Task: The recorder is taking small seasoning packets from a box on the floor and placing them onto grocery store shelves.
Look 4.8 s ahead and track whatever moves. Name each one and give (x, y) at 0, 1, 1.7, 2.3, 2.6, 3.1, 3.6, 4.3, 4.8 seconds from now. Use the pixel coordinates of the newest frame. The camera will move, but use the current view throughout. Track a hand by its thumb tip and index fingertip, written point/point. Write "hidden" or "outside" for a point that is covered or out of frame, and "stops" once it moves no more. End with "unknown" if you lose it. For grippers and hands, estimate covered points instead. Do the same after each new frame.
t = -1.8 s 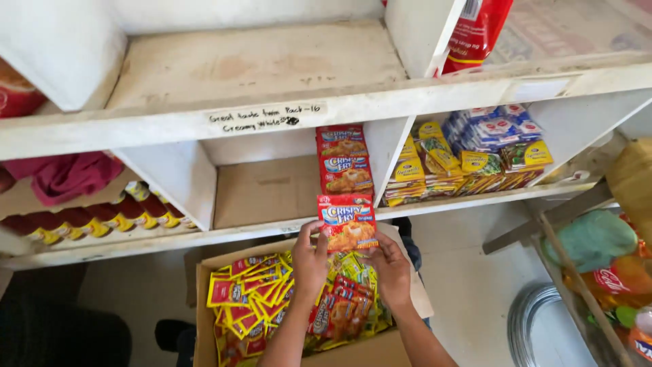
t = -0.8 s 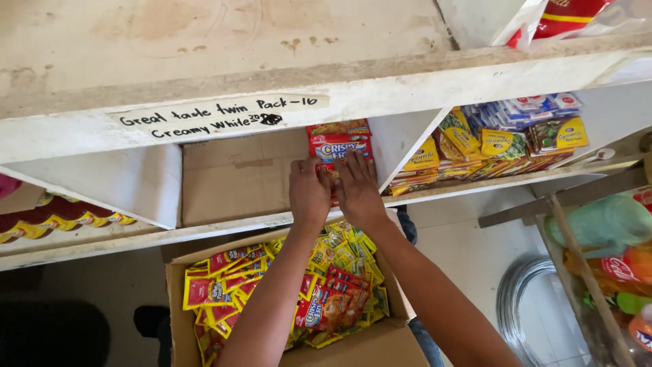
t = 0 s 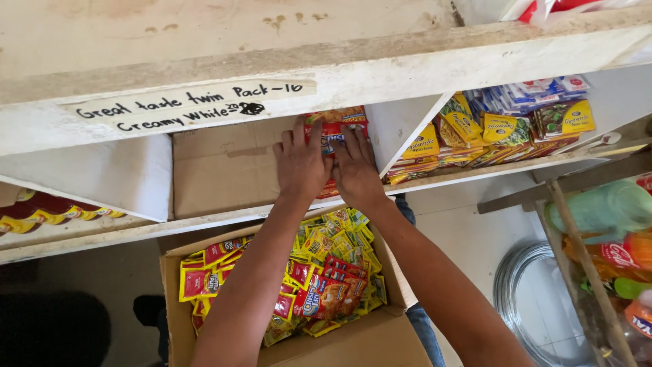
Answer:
red Crispy Fry packet: (321, 298) (321, 298) (321, 298) (321, 298) (321, 298) (321, 298) (327, 284) (338, 281) (335, 315)
left hand: (327, 159)/(318, 121) (327, 150)/(324, 130) (320, 187)/(312, 167) (321, 229)/(312, 216) (327, 306)/(327, 299) (323, 318)/(322, 312) (326, 290)/(323, 285) (312, 280)/(310, 282) (311, 313)/(318, 309)
right hand: (336, 165)/(333, 140) (335, 152)/(336, 126) (346, 208)/(346, 186) (335, 305)/(332, 303) (330, 321)/(327, 314) (333, 326)/(331, 320) (338, 290)/(336, 287) (348, 284)/(352, 281) (345, 297)/(350, 285)

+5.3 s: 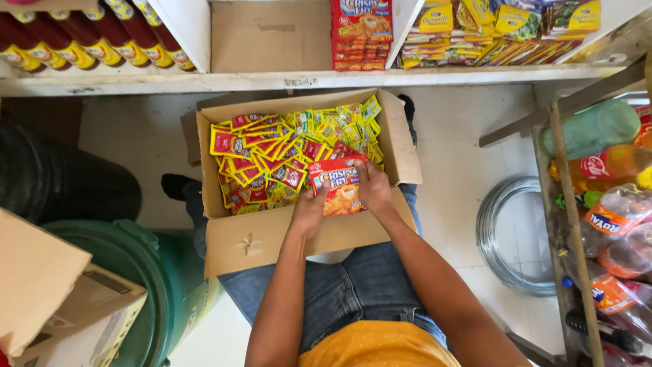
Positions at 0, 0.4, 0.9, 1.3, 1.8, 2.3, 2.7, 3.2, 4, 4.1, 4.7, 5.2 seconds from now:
red Crispy Fry packet: (339, 186) (340, 185) (339, 140) (360, 22) (363, 10) (364, 1) (361, 7) stops
red Crispy Fry packet: hidden hidden hidden (346, 169) (346, 169) (346, 169) (346, 169) (346, 169) (346, 161) (344, 159) (344, 153) (340, 158)
left hand: (329, 187)/(335, 187) (328, 183)/(334, 183) (328, 157)/(323, 140) (339, 40)/(328, 20) (341, 22)/(336, 6) (340, 25)/(339, 9) (334, 131)/(334, 142) (327, 187)/(327, 185) (328, 175)/(327, 174) (334, 170)/(333, 168) (347, 164)/(346, 160) (315, 162)/(330, 154)
right hand: (356, 160)/(357, 167) (360, 170)/(364, 181) (368, 154)/(366, 146) (362, 67)/(373, 36) (369, 49)/(366, 20) (365, 46)/(364, 12) (338, 160)/(335, 159) (331, 197)/(327, 191) (346, 175)/(346, 174) (354, 168)/(356, 164) (353, 156)/(356, 152) (367, 161)/(363, 160)

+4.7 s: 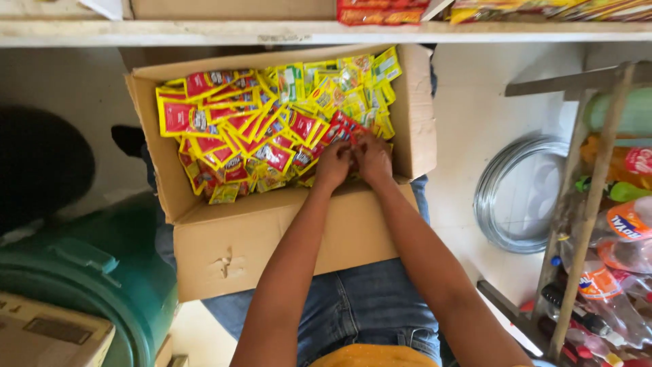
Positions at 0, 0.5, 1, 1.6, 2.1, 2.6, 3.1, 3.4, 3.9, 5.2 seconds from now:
red Crispy Fry packet: (344, 137) (345, 173) (353, 255) (337, 254) (351, 237) (358, 210) (382, 88) outside hidden hidden
left hand: (348, 150)/(347, 144) (309, 169)/(330, 157) (300, 253)/(351, 204) (319, 223)/(355, 204) (327, 211)/(365, 208) (340, 211)/(345, 205) (335, 92)/(335, 100) outside outside (247, 180)/(243, 176)
right hand: (356, 142)/(361, 135) (381, 183)/(375, 177) (301, 261)/(302, 215) (324, 238)/(333, 192) (384, 202)/(373, 201) (385, 178)/(391, 177) (422, 103)/(424, 88) outside outside outside

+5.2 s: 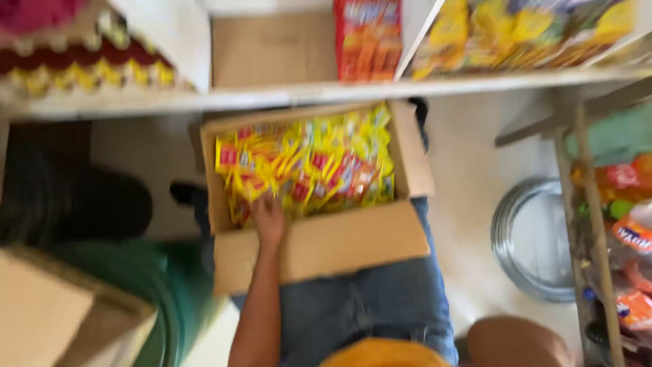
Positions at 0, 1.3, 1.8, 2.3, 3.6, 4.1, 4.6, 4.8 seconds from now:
red Crispy Fry packet: (354, 178) (360, 177) (358, 183) (369, 191) (331, 215) (346, 215) (343, 209) (342, 209)
left hand: (275, 198)/(273, 196) (354, 197)/(352, 194) (349, 192)/(348, 193) (324, 186)/(329, 187) (318, 206)/(340, 189) (309, 202)/(333, 197) (331, 206)/(332, 204) (316, 201)/(325, 210)
right hand: (438, 313)/(424, 326) (361, 196)/(361, 192) (365, 182)/(374, 172) (377, 191)/(375, 186) (324, 223)/(332, 187) (363, 197)/(363, 204) (362, 193)/(364, 196) (363, 193)/(365, 196)

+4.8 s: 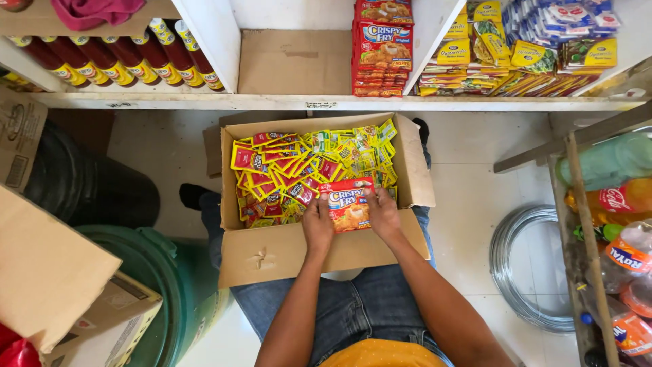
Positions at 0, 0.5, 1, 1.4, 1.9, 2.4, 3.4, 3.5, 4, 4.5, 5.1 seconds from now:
red Crispy Fry packet: (347, 205) (340, 198) (368, 110) (390, 39) (385, 29) (384, 27) (379, 34) stops
left hand: (324, 194)/(332, 204) (316, 196)/(319, 199) (345, 121)/(340, 109) (363, 57)/(360, 47) (364, 41)/(359, 31) (370, 46)/(359, 29) (372, 54)/(373, 32) (371, 54)/(373, 32) (339, 139)/(341, 134) (340, 211)/(343, 205) (337, 210)/(340, 205)
right hand: (367, 190)/(368, 194) (362, 205)/(360, 202) (393, 126)/(396, 121) (403, 75)/(410, 56) (399, 69)/(401, 56) (375, 47)/(380, 32) (374, 52)/(383, 33) (373, 52)/(383, 33) (368, 149)/(366, 148) (344, 220)/(343, 216) (343, 217)/(341, 212)

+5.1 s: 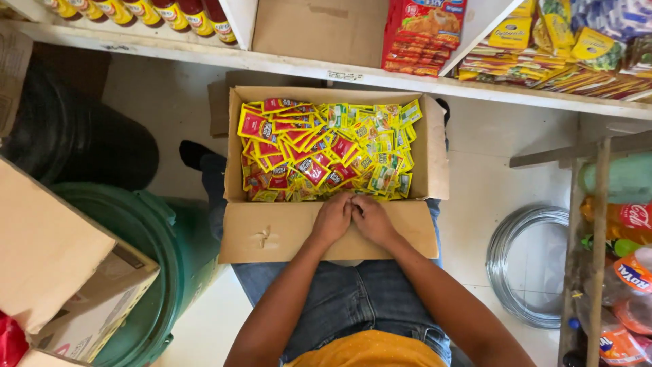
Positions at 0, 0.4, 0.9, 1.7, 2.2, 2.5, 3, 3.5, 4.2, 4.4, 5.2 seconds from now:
red Crispy Fry packet: hidden hidden hidden hidden (352, 173) (367, 160) (376, 157) (375, 158) (365, 167) stops
red Crispy Fry packet: hidden hidden hidden hidden (317, 149) (335, 159) stops
left hand: (348, 202)/(352, 197) (290, 175)/(290, 176) (278, 169)/(273, 170) (266, 154)/(260, 159) (330, 161)/(331, 171) (329, 188)/(324, 191) (282, 179)/(284, 178) (269, 162)/(271, 163) (351, 174)/(355, 176) (351, 173)/(351, 169) (345, 170)/(344, 170)
right hand: (353, 210)/(351, 203) (312, 194)/(312, 191) (295, 169)/(288, 160) (278, 165)/(276, 171) (351, 156)/(348, 155) (375, 170)/(376, 166) (379, 173)/(374, 171) (381, 172)/(377, 171) (398, 157)/(375, 158) (381, 167)/(379, 165) (396, 160)/(385, 163)

